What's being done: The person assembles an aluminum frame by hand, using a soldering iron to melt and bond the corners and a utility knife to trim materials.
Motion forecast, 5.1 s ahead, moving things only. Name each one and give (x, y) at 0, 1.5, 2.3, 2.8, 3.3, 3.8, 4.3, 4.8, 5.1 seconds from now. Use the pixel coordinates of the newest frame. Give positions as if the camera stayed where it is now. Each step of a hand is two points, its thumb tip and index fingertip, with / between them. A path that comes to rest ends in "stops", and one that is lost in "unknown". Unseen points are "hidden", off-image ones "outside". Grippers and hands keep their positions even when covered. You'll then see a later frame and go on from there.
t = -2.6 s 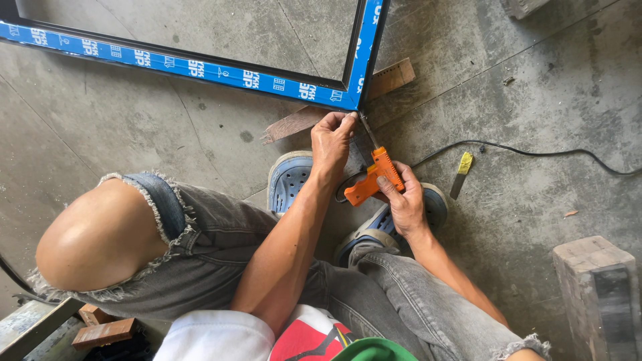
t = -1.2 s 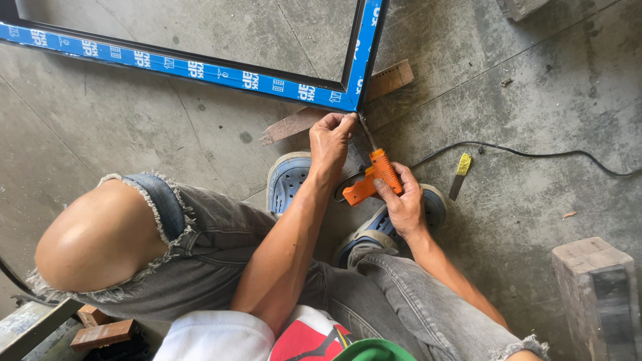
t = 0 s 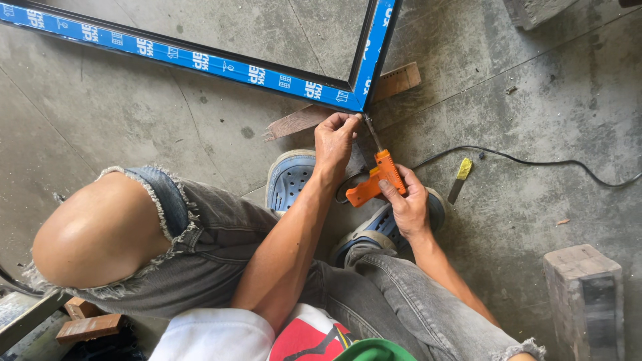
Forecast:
orange soldering iron: (382, 174) (397, 178) (428, 119) stops
right hand: (382, 185)/(390, 172) (395, 187)/(403, 174) (385, 118)/(385, 111) (369, 110)/(368, 114) (367, 114)/(366, 118) (372, 113)/(372, 120) (371, 115)/(370, 121) (370, 117)/(370, 122) (385, 121)/(375, 126)

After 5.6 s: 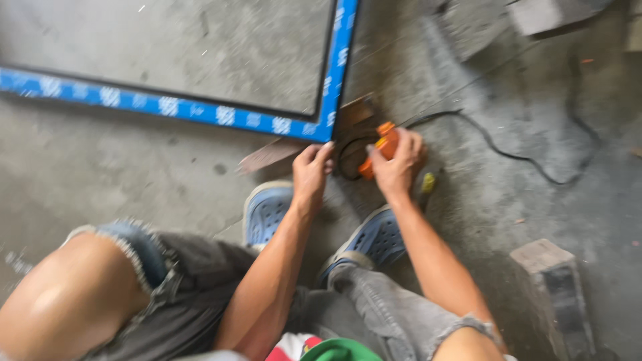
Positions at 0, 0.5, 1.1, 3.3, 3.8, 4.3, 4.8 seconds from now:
orange soldering iron: (384, 145) outside outside (632, 84) outside outside outside
yellow-handled utility knife: (427, 187) (427, 187) (427, 187) hidden outside outside outside
small thin black strip: hidden hidden hidden hidden hidden (551, 52) (587, 76)
left hand: (333, 150)/(335, 157) (376, 164)/(368, 188) (311, 179)/(312, 177) (343, 194)/(342, 196) (366, 166)/(369, 159) (534, 81)/(511, 42) (553, 94)/(504, 51)
right hand: (372, 158)/(398, 137) (615, 34)/outside outside outside/(608, 88) outside outside outside

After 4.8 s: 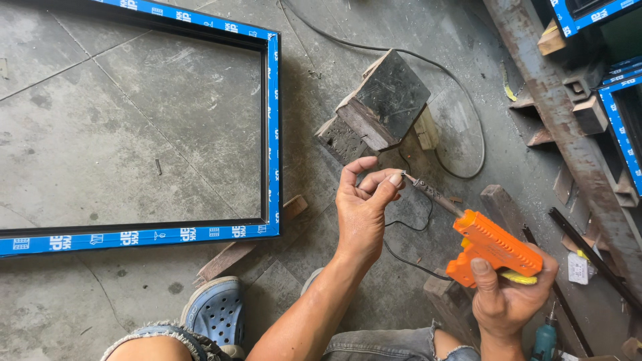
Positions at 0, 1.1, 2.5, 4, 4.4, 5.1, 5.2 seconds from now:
yellow-handled utility knife: (519, 278) (513, 272) (511, 272) stops
right hand: (482, 268)/(520, 258) (478, 262)/(513, 253) (476, 261)/(512, 252) stops

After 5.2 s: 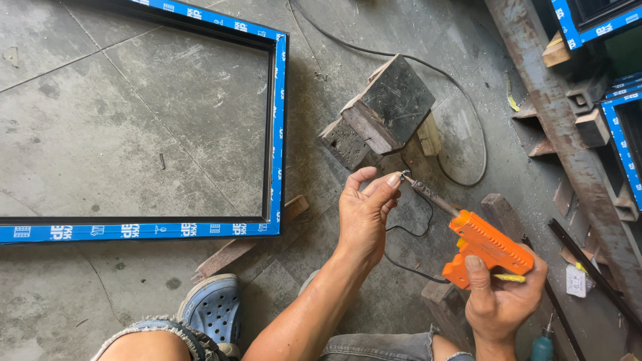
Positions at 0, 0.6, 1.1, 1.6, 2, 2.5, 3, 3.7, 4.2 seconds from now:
orange soldering iron: (483, 244) (451, 200) (395, 110) (390, 122) stops
yellow-handled utility knife: (509, 278) (479, 215) (418, 122) (409, 197) (430, 150) (444, 177) (433, 195) (401, 227) (405, 217)
off-white power strip: (428, 135) (428, 135) (428, 135) (428, 135) (430, 129) (424, 165) (418, 192) (418, 194) (427, 196)
left hand: (395, 185)/(374, 178) (347, 202)/(339, 196) (344, 278)/(341, 274) (347, 300)/(348, 297) (341, 308)/(344, 307) (356, 296)/(355, 294) (379, 194)/(397, 175) (382, 207)/(397, 189) (405, 203)/(399, 198)
right hand: (476, 266)/(511, 258) (451, 207)/(454, 200) (399, 118)/(402, 120) (403, 193)/(403, 191) (422, 153)/(442, 144) (431, 184)/(434, 176) (427, 205)/(420, 206) (395, 221)/(397, 222) (394, 209)/(391, 209)

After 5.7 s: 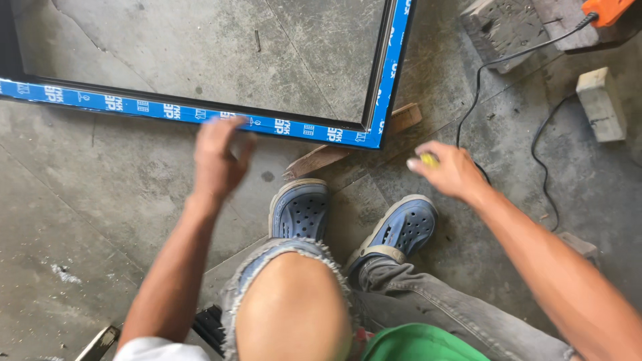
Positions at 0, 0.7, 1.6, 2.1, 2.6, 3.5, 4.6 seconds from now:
black aluminum frame with blue tape: (251, 122) (273, 108) (251, 182) (260, 185) (284, 147) (341, 110) (341, 108)
yellow-handled utility knife: (428, 159) (445, 70) (403, 83) (378, 90) (376, 113) (375, 141) (395, 99)
left hand: (252, 144)/(249, 128) (182, 161)/(164, 155) (237, 160)/(213, 170) (242, 166)/(230, 177) (269, 128)/(253, 154) (329, 79)/(321, 69) (191, 77)/(198, 98)
right hand: (412, 171)/(417, 159) (415, 70)/(440, 57) (355, 119)/(359, 135) (347, 96)/(360, 108) (370, 17)/(377, 10) (359, 138)/(367, 136) (382, 87)/(395, 91)

